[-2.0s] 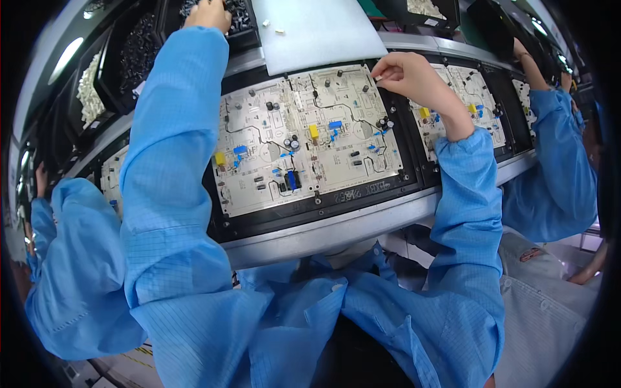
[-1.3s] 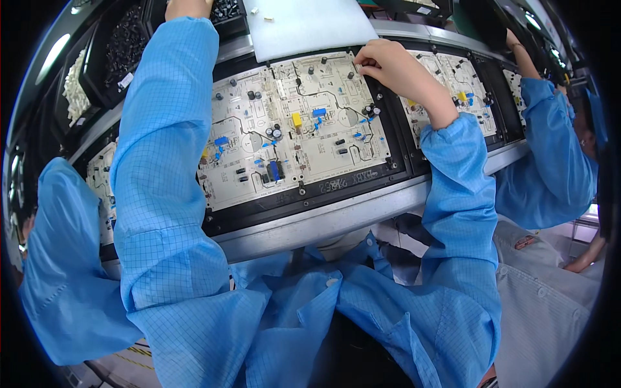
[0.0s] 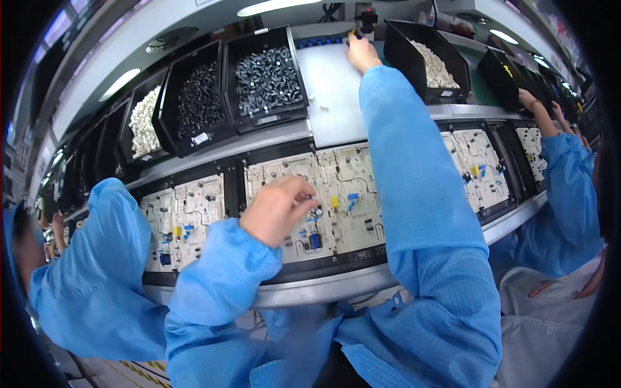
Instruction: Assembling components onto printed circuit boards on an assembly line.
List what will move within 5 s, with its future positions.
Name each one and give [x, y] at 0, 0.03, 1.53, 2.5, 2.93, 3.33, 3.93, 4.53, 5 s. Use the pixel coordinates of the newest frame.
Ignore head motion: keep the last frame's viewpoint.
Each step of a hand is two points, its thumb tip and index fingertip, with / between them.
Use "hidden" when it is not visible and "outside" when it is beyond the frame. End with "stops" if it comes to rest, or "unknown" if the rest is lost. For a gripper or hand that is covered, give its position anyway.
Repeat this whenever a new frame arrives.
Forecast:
blue and black transformer: hidden hidden hidden [428, 201] [412, 210] [395, 213] [392, 222] [387, 222] [387, 222]
small dark capacitor: [313, 198] [315, 199] [383, 230] hidden hidden [381, 228] stops
left hand: [313, 204]/[308, 196] [314, 207]/[309, 198] [372, 233]/[373, 224] [374, 229]/[373, 221] [371, 222]/[370, 220] [375, 196]/[364, 182] [227, 93]/[225, 87] [224, 85]/[221, 81] [337, 176]/[337, 171]
right hand: [344, 45]/[346, 34] [344, 46]/[345, 35] [419, 132]/[417, 121] [422, 211]/[428, 185] [414, 220]/[411, 201] [394, 222]/[391, 202] [395, 234]/[391, 214] [301, 76]/[299, 75] [299, 70]/[299, 67]

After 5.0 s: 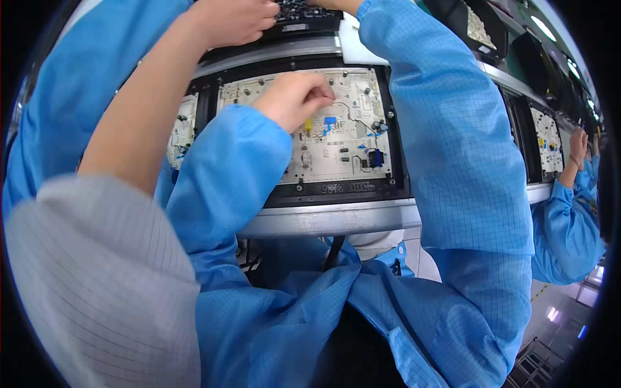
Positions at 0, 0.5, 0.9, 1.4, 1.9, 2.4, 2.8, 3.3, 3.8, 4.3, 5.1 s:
small dark capacitor: hidden hidden [431, 52] [441, 54] [454, 77] [466, 100] [473, 118] [465, 164] [462, 161] stops
small black capacitor: hidden hidden hidden hidden hidden hidden hidden hidden hidden [430, 96] [450, 98]
left hand: [327, 99]/[328, 93] [352, 88]/[359, 81] [350, 87]/[357, 81] [349, 84]/[359, 77] [351, 91]/[356, 79] [244, 9]/outside [240, 12]/[238, 3] outside outside [418, 95]/[422, 89] [438, 90]/[442, 89]
right hand: outside [384, 3]/[387, 16] [433, 52]/[430, 54] [442, 54]/[440, 56] [454, 54]/[455, 53] [464, 59]/[456, 51] [474, 124]/[471, 113] [466, 169]/[467, 158] [463, 167]/[464, 157] [465, 167]/[466, 161] [481, 14]/[481, 14]

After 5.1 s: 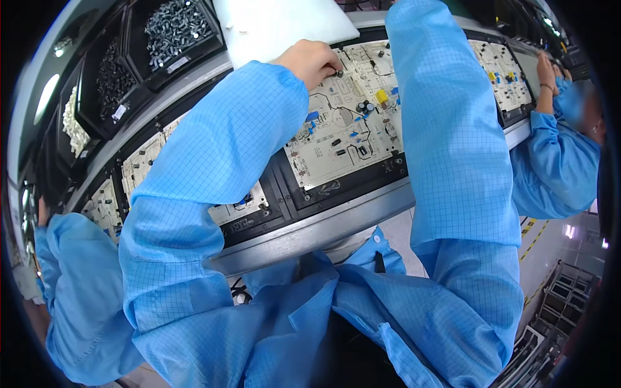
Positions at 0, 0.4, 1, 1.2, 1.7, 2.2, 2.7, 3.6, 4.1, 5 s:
blue and black transformer: hidden hidden hidden hidden hidden hidden hidden [432, 141] [393, 146] [377, 142]
left hand: [328, 70]/[335, 66] [326, 71]/[336, 65] [296, 29]/[300, 14] [173, 7]/[170, 4] [187, 15]/[181, 18] [194, 12]/[189, 16] [200, 7]/[199, 6] outside [283, 1]/outside outside
right hand: outside outside [352, 52]/[353, 46] [348, 62]/[346, 55] [350, 68]/[350, 61] [318, 24]/[317, 24] outside [413, 140]/[410, 93] [398, 150]/[382, 125] [381, 146]/[368, 122]

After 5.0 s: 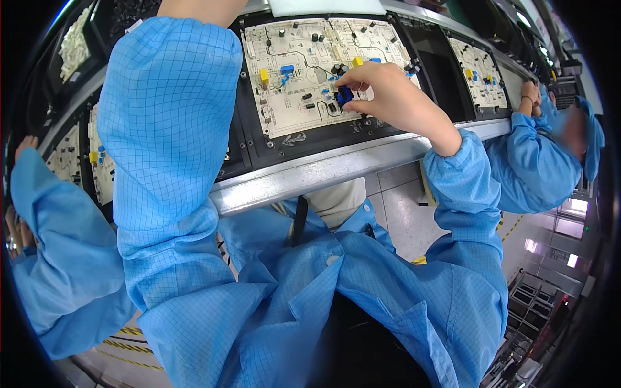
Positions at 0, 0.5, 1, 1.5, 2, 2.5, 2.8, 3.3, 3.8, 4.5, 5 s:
blue and black transformer: [343, 95] [343, 101] [332, 102] [315, 107] stops
small dark capacitor: hidden hidden hidden [314, 48] [256, 23] [291, 57] [255, 37] [264, 34] [286, 51] [302, 50] [322, 61]
left hand: outside outside outside [309, 55]/[317, 42] [256, 33]/[257, 17] [282, 60]/[284, 44] [253, 43]/[254, 29] [263, 43]/[266, 27] [282, 61]/[287, 44] [297, 59]/[303, 43] [317, 69]/[323, 54]
right hand: [348, 106]/[339, 83] [348, 112]/[339, 92] [340, 109]/[329, 88] outside outside outside outside outside [384, 35]/[382, 30] stops

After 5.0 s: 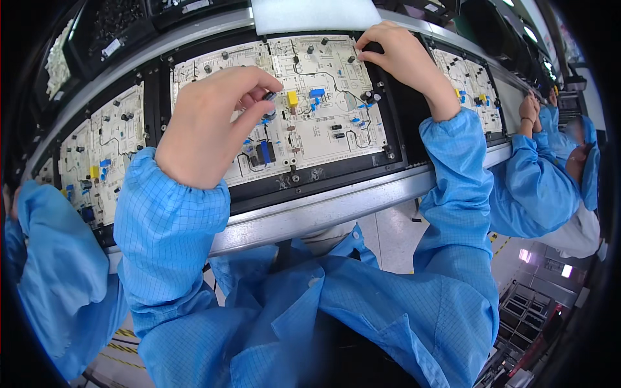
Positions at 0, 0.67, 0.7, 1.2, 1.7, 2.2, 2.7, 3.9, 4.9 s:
small dark capacitor: [269, 96] [360, 146] [364, 145] [363, 139] [365, 138] stops
left hand: [266, 104]/[272, 85] [343, 157]/[345, 143] [344, 156]/[345, 142] [343, 150]/[346, 134] [348, 148]/[347, 139] [344, 142]/[344, 133] [348, 144]/[348, 136] outside [147, 5]/[140, 4]
right hand: [364, 53]/[363, 43] outside outside outside outside [443, 1]/outside [416, 8]/[412, 3] outside [397, 133]/[393, 112]

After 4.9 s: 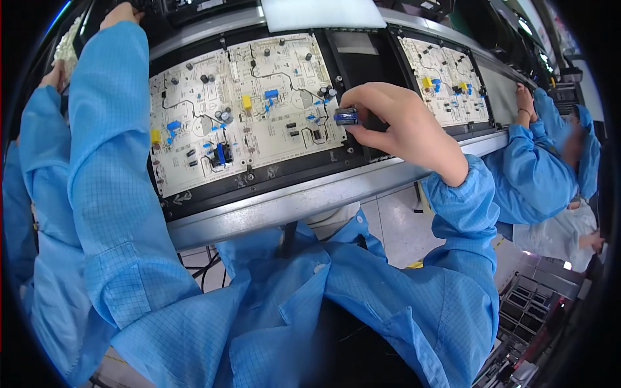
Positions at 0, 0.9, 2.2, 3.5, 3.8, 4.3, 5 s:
blue and black transformer: [346, 116] [335, 125] [286, 134] stops
small black capacitor: hidden hidden [283, 54] [275, 56] [264, 57] [272, 58] [272, 58]
small white connector: hidden hidden hidden hidden hidden [464, 43] [435, 47]
left hand: [134, 15]/[127, 14] [142, 10]/[135, 9] [276, 56]/[285, 47] [269, 54]/[276, 49] [255, 59]/[268, 48] outside [131, 13]/[128, 5]
right hand: [358, 125]/[350, 105] [343, 137]/[334, 113] [338, 12]/[338, 0] outside outside [470, 43]/[464, 36] [439, 47]/[435, 42]

